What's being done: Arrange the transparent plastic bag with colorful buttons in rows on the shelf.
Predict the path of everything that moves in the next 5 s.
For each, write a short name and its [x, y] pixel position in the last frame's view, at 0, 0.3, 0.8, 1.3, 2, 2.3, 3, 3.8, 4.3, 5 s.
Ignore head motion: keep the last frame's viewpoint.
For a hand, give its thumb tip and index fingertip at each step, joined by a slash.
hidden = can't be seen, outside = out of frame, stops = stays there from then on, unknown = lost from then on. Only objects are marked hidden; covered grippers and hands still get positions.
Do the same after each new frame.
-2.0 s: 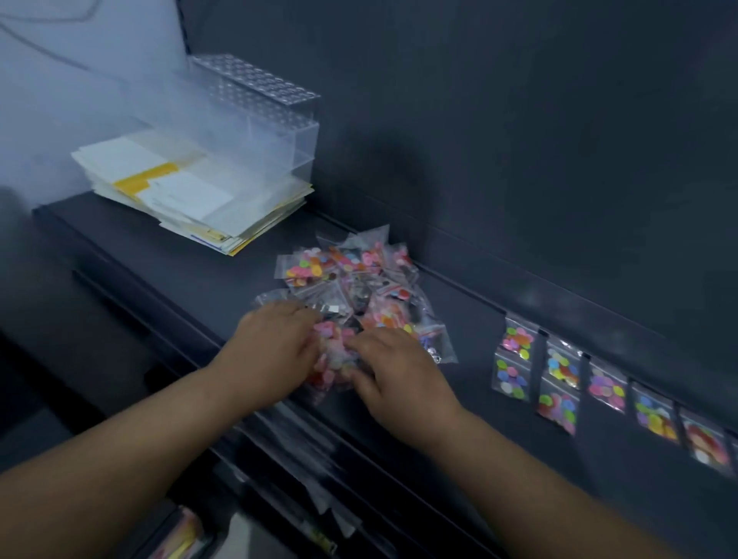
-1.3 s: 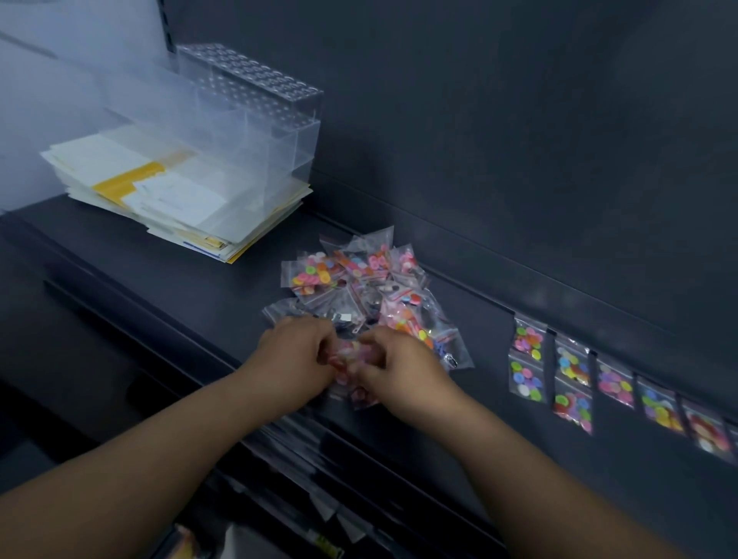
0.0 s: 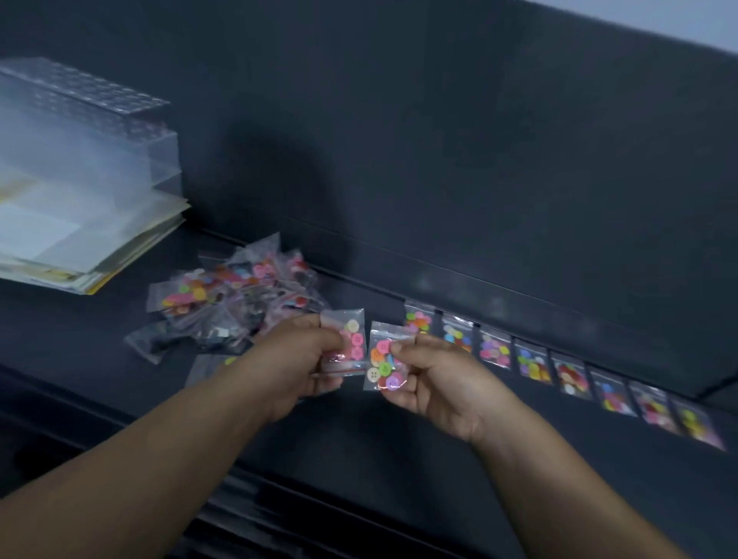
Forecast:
clear bag of red, pink and green buttons: [387, 358] [491, 402] [494, 402] [495, 393] [513, 396] [512, 386] [507, 388] [499, 394] stops
clear bag of pink buttons: [344, 341] [408, 355] [451, 364] [477, 368] [567, 415] [558, 428] [536, 405] stops
clear bag of blue, red and yellow buttons: hidden hidden [267, 377] [267, 377] [267, 377] [267, 377] [267, 377] hidden hidden [238, 386]
clear bag of pink buttons with a yellow one: hidden [218, 371] [218, 371] [218, 371] [218, 371] [218, 371] [218, 371] [230, 370] [238, 370] [208, 366]
left hand: [347, 343]/[353, 331] [412, 358]/[416, 347] [455, 370]/[464, 357] [479, 378]/[494, 364] [519, 394]/[526, 376] [529, 417]/[529, 392] [520, 431]/[528, 395] [311, 392]/[317, 337] [208, 378]/[227, 355] [202, 364]/[190, 352]
right hand: [383, 353]/[384, 350] [490, 394]/[498, 395] [511, 427]/[489, 404] [510, 406]/[492, 378] [587, 425]/[594, 423] [581, 435]/[569, 431] [544, 415]/[534, 403] [339, 391]/[337, 367] [244, 403]/[251, 377] [221, 417]/[234, 375]

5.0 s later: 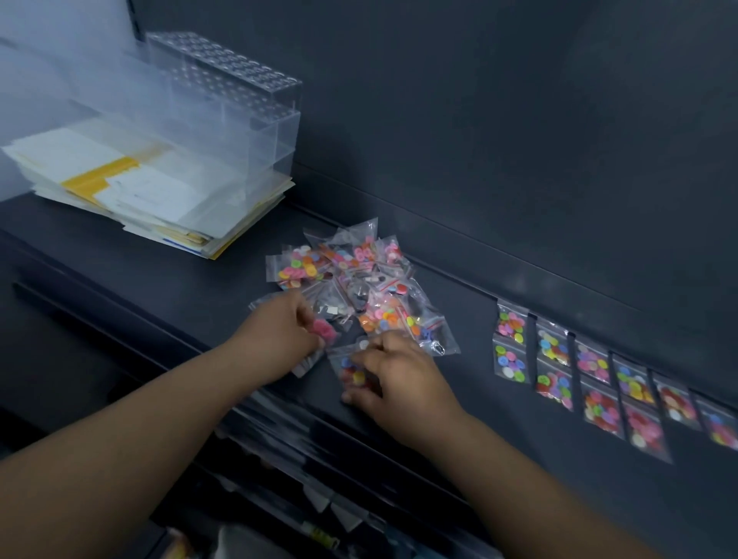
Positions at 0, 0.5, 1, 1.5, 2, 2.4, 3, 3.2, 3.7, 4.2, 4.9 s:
clear bag of blue, red and yellow buttons: [352, 363] [360, 359] [412, 345] [543, 365] [660, 423] [733, 464] [699, 466] [728, 478] [728, 478] [727, 475] [715, 465]
clear bag of pink buttons with a yellow one: [317, 340] [328, 324] [336, 324] [496, 359] [623, 416] [670, 445] [716, 459] [734, 469] outside outside outside
left hand: [321, 338]/[313, 325] [337, 319]/[333, 319] [339, 315]/[344, 311] [525, 379]/[512, 357] [641, 447]/[639, 414] [678, 441]/[679, 430] [719, 457]/[710, 423] [734, 468]/[733, 433] [734, 466]/outside [728, 486]/[728, 486] [731, 491]/outside
right hand: [340, 390]/[347, 352] [366, 361]/[370, 362] [416, 339]/[424, 351] [528, 383]/[548, 359] [657, 420]/[680, 428] [737, 467]/outside [711, 466]/[716, 457] outside outside outside outside

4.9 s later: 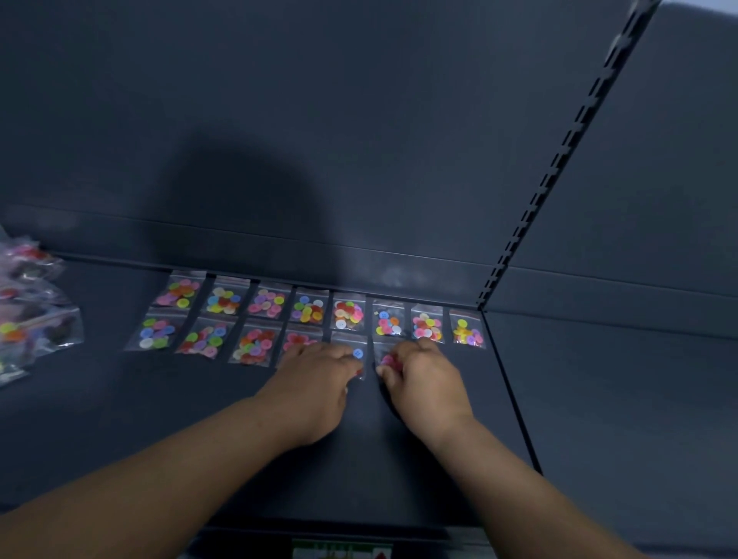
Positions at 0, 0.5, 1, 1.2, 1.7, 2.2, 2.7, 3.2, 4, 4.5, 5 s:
clear bag of orange and mixed buttons: hidden hidden hidden hidden outside outside outside outside outside [117, 312] [250, 319]
clear bag of white, orange and pink buttons: hidden hidden hidden hidden hidden hidden hidden outside outside [88, 315] [229, 323]
clear bag of dark metal fasteners: hidden hidden hidden hidden hidden hidden hidden [111, 347] [121, 347] [202, 375] [281, 382]
left hand: [349, 375]/[370, 347] [325, 360]/[339, 317] [74, 364]/[76, 312] outside outside outside outside outside outside [106, 278]/[94, 271] [250, 330]/[246, 316]
right hand: [382, 359]/[392, 358] [348, 341]/[359, 327] [86, 360]/[94, 310] outside outside [6, 297]/[6, 297] outside outside outside [105, 330]/[100, 321] [236, 343]/[241, 327]

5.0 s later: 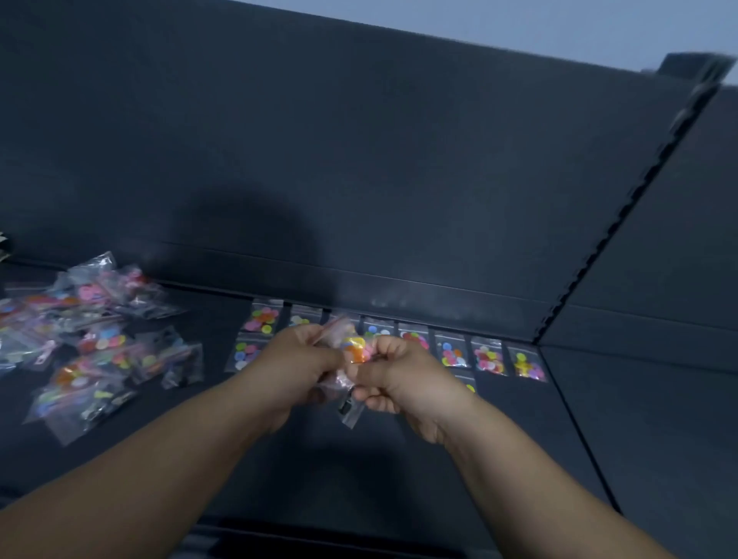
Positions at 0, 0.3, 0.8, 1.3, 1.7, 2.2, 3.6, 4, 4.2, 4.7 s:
clear bag of orange and mixed buttons: [353, 348] [238, 314] [57, 313] [277, 334] [382, 377] [510, 406] [511, 403] [516, 401] [512, 403] [503, 401]
clear bag of white, orange and pink buttons: [334, 352] [211, 312] outside [229, 315] [368, 336] [436, 363] [559, 403] [542, 404] stops
clear bag of dark metal fasteners: [349, 407] [277, 383] [142, 294] [157, 306] [157, 306] [157, 306] hidden hidden hidden hidden
left hand: [352, 358]/[349, 346] [227, 318]/[229, 307] [21, 308]/[31, 301] [252, 335]/[245, 324] [374, 365]/[377, 350] [443, 371]/[443, 369] [521, 401]/[519, 377] [537, 440]/[534, 392] [534, 448]/[531, 395] [521, 428]/[520, 376]
right hand: [342, 370]/[347, 356] [270, 359]/[271, 347] [90, 290]/[82, 299] [254, 331]/[270, 324] [383, 375]/[385, 367] [519, 402]/[538, 400] [558, 402]/[563, 394] [557, 410]/[539, 400] [547, 409]/[535, 407] [538, 396]/[529, 373]

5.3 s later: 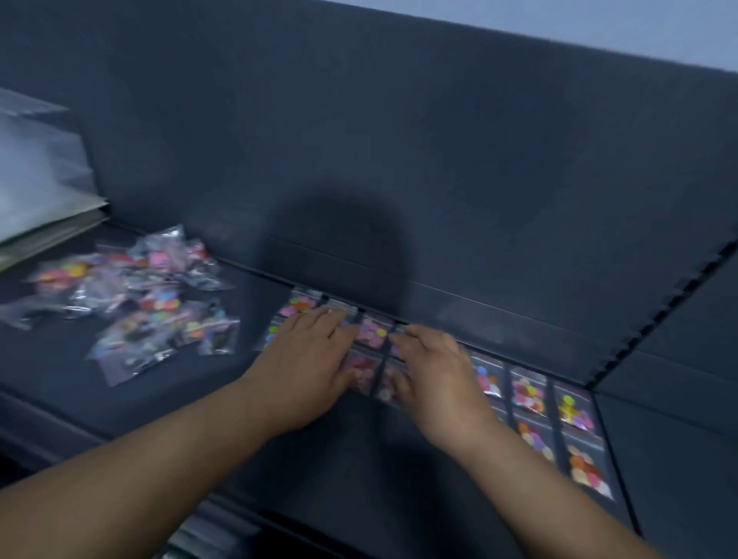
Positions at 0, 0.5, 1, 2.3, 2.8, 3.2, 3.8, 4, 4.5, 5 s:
clear bag of purple and pink buttons: hidden hidden hidden [114, 244] [224, 329] [245, 376] [246, 376] [249, 383] stops
clear bag of white, blue and red buttons: hidden hidden hidden [68, 220] [161, 256] [204, 290] [227, 310] [237, 315] [275, 330] [302, 394]
clear bag of yellow, orange and pink buttons: [62, 273] [62, 273] [76, 257] [65, 237] [144, 272] [176, 298] [199, 316] [206, 319] [230, 334] [236, 334]
left hand: [354, 376]/[338, 346] [139, 314]/[141, 278] [62, 263]/[75, 243] [71, 228]/[65, 227] [151, 265]/[142, 261] [187, 289]/[181, 285] [211, 309]/[209, 304] [216, 314]/[217, 308] [240, 332]/[248, 320] [244, 331]/[251, 323]
right hand: [392, 374]/[392, 342] [187, 316]/[198, 298] [133, 282]/[146, 275] [116, 249]/[116, 239] [231, 320]/[218, 314] [268, 343]/[264, 325] [237, 385]/[236, 371] [259, 347]/[252, 349] [276, 327]/[276, 322] [300, 365]/[292, 350]

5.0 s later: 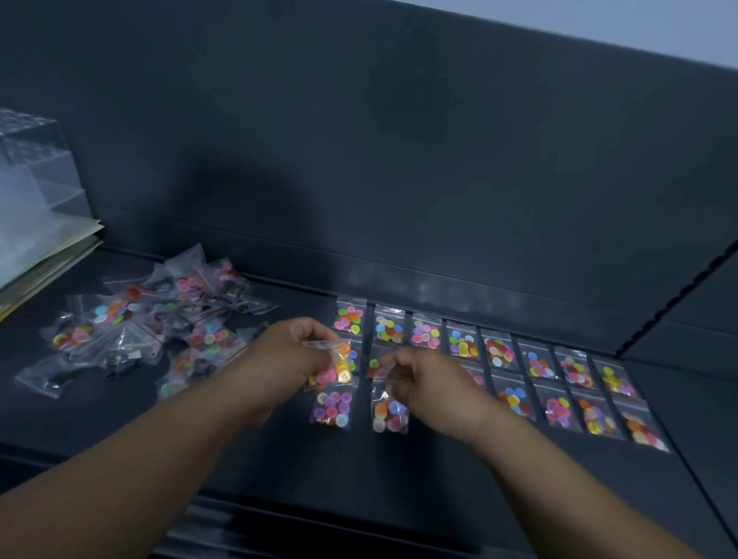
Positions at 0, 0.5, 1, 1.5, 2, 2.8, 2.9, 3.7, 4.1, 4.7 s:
clear bag of yellow, orange and pink buttons: [334, 364] [346, 366] [389, 363] [437, 406] [432, 430] [427, 440] [427, 440] hidden hidden hidden
clear bag of orange, blue and white buttons: [115, 307] [115, 307] [115, 307] [115, 307] [115, 307] [115, 307] [115, 307] [115, 307] [120, 302] [61, 279]
left hand: [334, 358]/[341, 349] [340, 372]/[352, 353] [388, 376]/[395, 344] [418, 385]/[427, 350] [399, 404]/[403, 401] [327, 367]/[331, 350] [290, 354]/[294, 336] [73, 322]/[70, 294] [114, 314]/[93, 302] [62, 294]/[38, 285]
right hand: [387, 382]/[373, 367] [382, 413]/[374, 397] [394, 364]/[401, 370] [435, 397]/[436, 388] [438, 411]/[436, 406] [372, 363]/[364, 347] [335, 349]/[327, 330] [146, 308]/[150, 297] [129, 291]/[132, 284] [81, 279]/[94, 258]

